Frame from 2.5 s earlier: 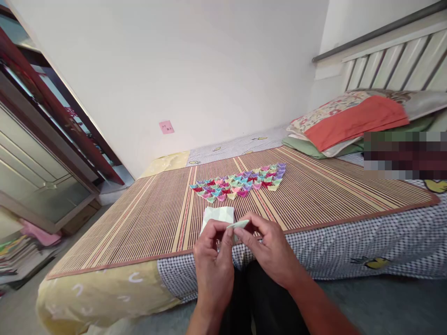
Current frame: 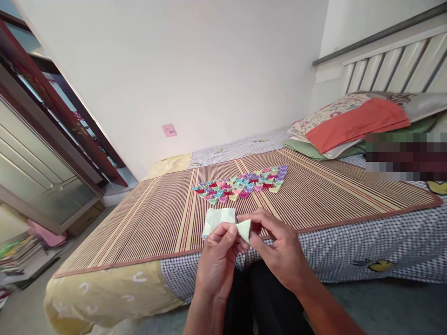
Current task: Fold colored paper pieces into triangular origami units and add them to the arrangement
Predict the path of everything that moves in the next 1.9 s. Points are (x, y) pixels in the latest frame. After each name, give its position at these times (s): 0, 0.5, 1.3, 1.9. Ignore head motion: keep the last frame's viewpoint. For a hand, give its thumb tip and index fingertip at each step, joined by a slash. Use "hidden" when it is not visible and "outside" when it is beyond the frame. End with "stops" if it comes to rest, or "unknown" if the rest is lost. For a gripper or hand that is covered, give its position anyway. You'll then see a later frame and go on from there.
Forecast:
left hand: (239, 226)/(240, 233) (242, 228)/(244, 226) (249, 235)/(247, 246) (255, 229)/(250, 246)
right hand: (249, 229)/(238, 223) (252, 228)/(234, 228) (244, 223)/(243, 232) (241, 221)/(246, 235)

